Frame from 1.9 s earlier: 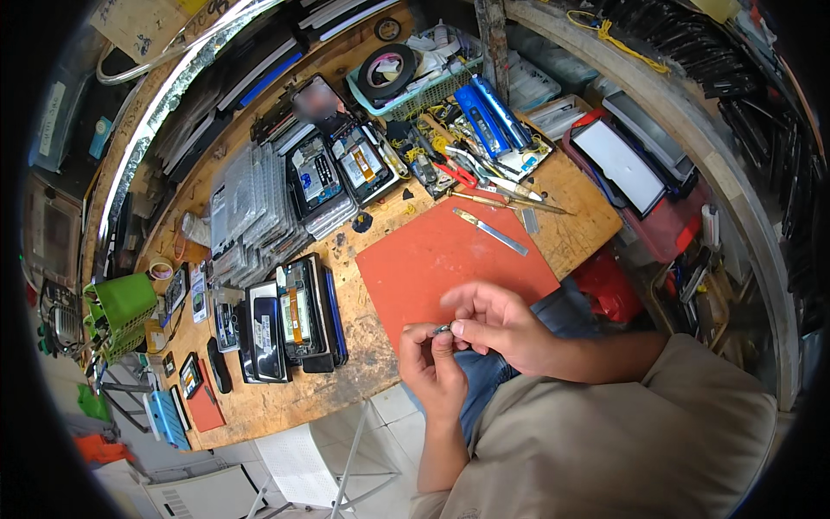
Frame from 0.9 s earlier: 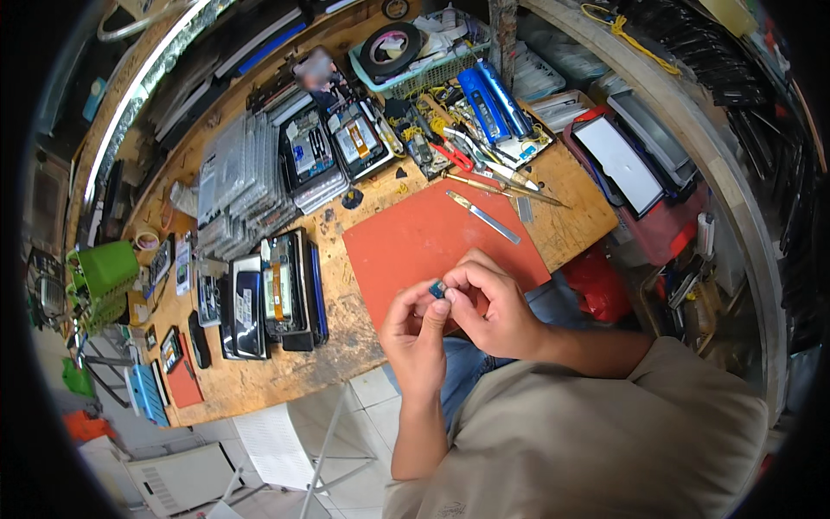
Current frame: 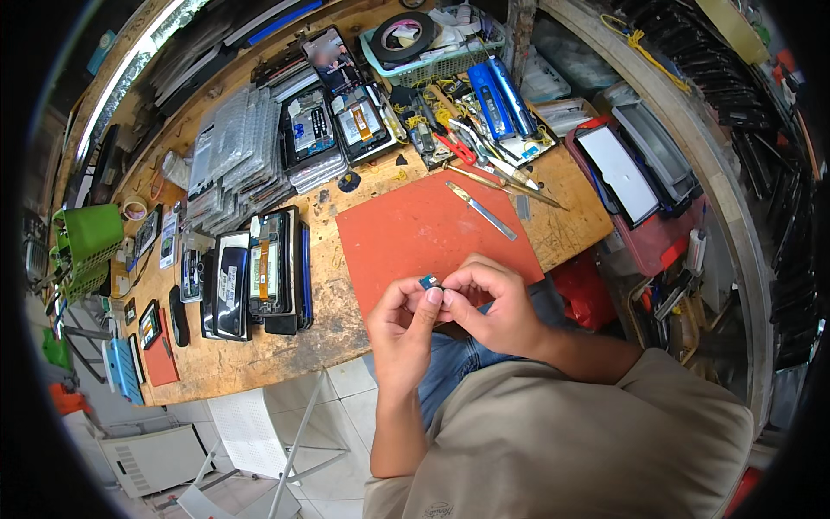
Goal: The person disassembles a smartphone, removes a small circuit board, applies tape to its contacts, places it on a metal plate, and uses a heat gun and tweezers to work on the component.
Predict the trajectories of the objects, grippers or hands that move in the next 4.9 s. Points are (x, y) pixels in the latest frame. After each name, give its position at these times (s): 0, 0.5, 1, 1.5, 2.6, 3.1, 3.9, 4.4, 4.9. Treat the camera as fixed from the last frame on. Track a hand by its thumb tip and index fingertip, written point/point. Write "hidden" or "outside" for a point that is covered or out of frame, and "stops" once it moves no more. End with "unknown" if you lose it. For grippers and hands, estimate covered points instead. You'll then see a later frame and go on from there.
small blue circuit board: (429, 283) (439, 308) (440, 303) (443, 315) (425, 321) (431, 301) (415, 304) stops
left hand: (433, 293)/(435, 284) (444, 315)/(440, 309) (442, 303)/(441, 306) (433, 311)/(432, 319) (421, 318)/(421, 320) (432, 300)/(431, 304) (420, 304)/(418, 311) (416, 303)/(415, 309) (408, 302)/(416, 305)
right hand: (445, 297)/(449, 292) (452, 308)/(447, 300) (455, 301)/(453, 296) (453, 311)/(449, 307) (436, 318)/(431, 314) (446, 300)/(442, 293) (434, 295)/(425, 287) (441, 296)/(434, 301) (434, 301)/(436, 306)

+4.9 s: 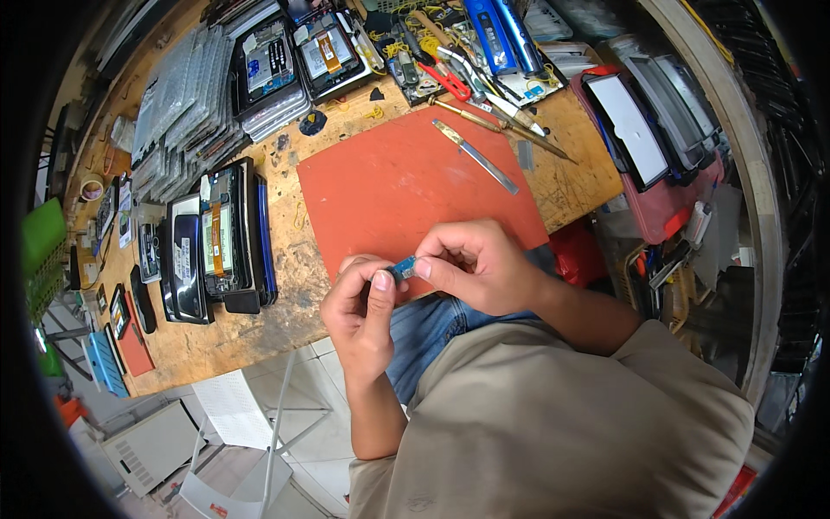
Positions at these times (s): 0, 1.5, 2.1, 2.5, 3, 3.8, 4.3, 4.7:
small blue circuit board: (399, 270) (392, 273) (365, 266) (358, 273) (380, 280) (266, 359) (357, 258) (315, 314)
left hand: (387, 270)/(397, 273) (396, 278)/(393, 275) (353, 267)/(358, 267) (363, 273)/(359, 268) (377, 280)/(377, 278) (265, 362)/(274, 360) (361, 260)/(364, 260) (316, 315)/(323, 313)
right hand: (419, 268)/(422, 274) (414, 273)/(425, 273) (395, 272)/(403, 271) (600, 240)/(599, 232) (667, 305)/(666, 298) (409, 183)/(400, 167) (435, 221)/(434, 213) (467, 80)/(457, 63)

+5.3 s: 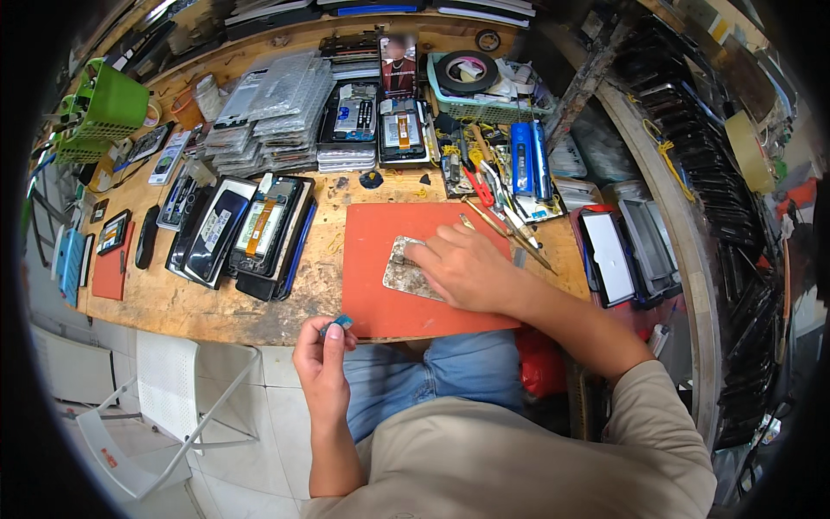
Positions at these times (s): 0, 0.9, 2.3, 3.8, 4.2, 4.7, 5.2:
small blue circuit board: (337, 324) (383, 297) (396, 313) stops
stained metal plate with spring clamp: (415, 269) (384, 278) (382, 279) (381, 279) (382, 282) stops
left hand: (335, 324)/(342, 329) (380, 302)/(365, 289) (389, 331)/(378, 309) (392, 331)/(384, 308) (391, 332)/(383, 309) (393, 332)/(383, 309) (402, 340)/(375, 289)
right hand: (432, 274)/(421, 258) (392, 284)/(397, 285) (399, 296)/(401, 296) (414, 293)/(391, 288) (407, 266)/(378, 247) (399, 263)/(379, 253) (399, 263)/(382, 265)

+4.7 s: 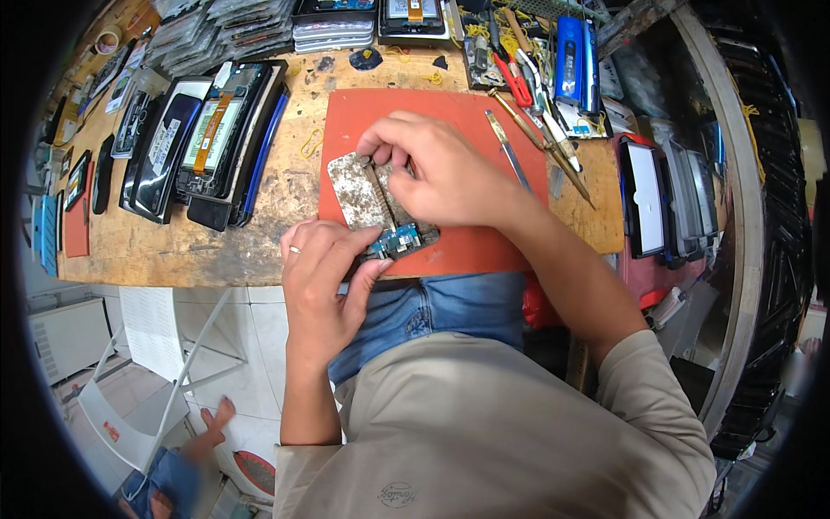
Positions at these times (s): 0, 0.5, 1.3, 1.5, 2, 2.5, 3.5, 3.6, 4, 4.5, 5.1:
stained metal plate with spring clamp: (376, 202) (375, 204) (377, 215) (378, 214) (378, 215) (379, 209) (372, 210) (370, 211) (379, 206) (386, 183) (386, 183)
left hand: (386, 264)/(375, 234) (398, 274)/(364, 206) (414, 253)/(333, 154) (415, 254)/(335, 156) (415, 255)/(338, 158) (415, 256)/(338, 157) (358, 285)/(325, 227) (359, 285)/(326, 228) (371, 289)/(341, 235) (368, 282)/(354, 242) (381, 244)/(374, 217)
right hand: (399, 170)/(372, 156) (399, 171)/(375, 173) (379, 198)/(369, 184) (380, 201)/(366, 183) (379, 200)/(359, 175) (380, 197)/(365, 180) (377, 196)/(352, 185) (379, 195)/(352, 181) (389, 187)/(366, 175) (403, 164)/(389, 128) (512, 52)/(512, 46)

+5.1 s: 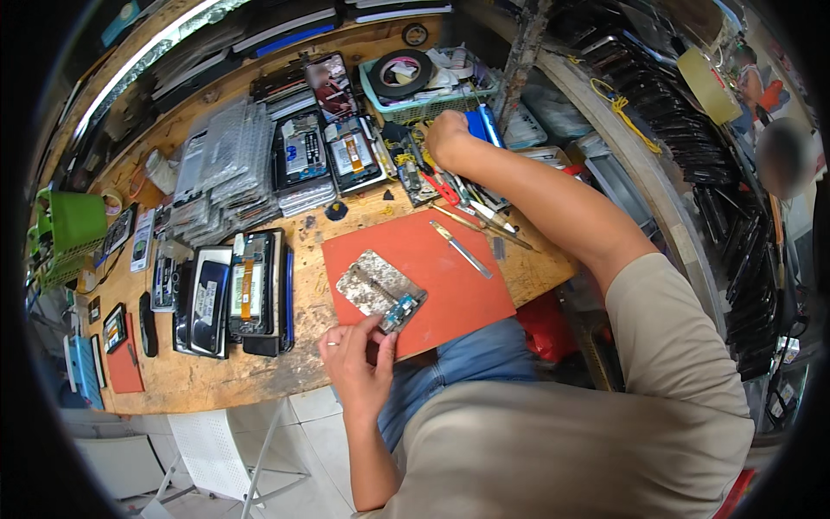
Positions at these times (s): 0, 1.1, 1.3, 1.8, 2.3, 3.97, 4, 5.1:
left hand: (391, 338)/(379, 321) (310, 376)/(314, 371) (171, 375)/(175, 377) unknown
right hand: (441, 150)/(440, 144) (461, 180)/(450, 161) (478, 172)/(473, 165) (529, 235)/(528, 232) (542, 239)/(541, 238) stops

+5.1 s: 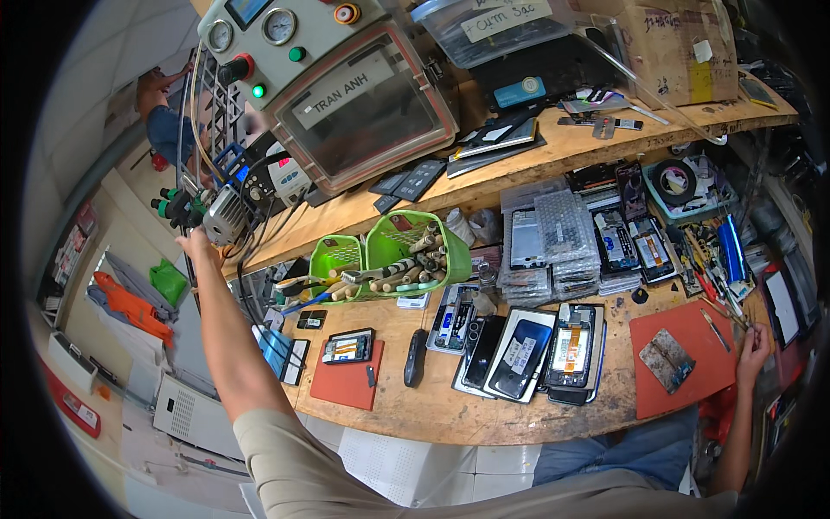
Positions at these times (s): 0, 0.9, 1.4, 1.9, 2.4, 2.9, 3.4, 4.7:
black heat gun handpiece: (189, 259) (211, 277) (181, 230) (601, 256) (671, 322) (613, 349) (628, 337) (631, 337)
metal tweezers: (756, 339) (753, 340) (747, 335) (767, 269) (733, 304) (703, 329) (718, 331) (695, 333)
left hand: (198, 224)/(182, 232) (236, 233)/(222, 238) (164, 240)/(150, 251) (546, 309)/(611, 256) (651, 333)/(637, 313) (625, 345)/(617, 340) (659, 346)/(633, 335) (664, 342)/(631, 326)
right hand: (752, 330)/(750, 331) (749, 330)/(748, 332) (746, 327)/(746, 318) (754, 281)/(754, 264) (659, 323)/(654, 318) (714, 334)/(705, 323) (710, 344)/(705, 332) (687, 339)/(684, 346)

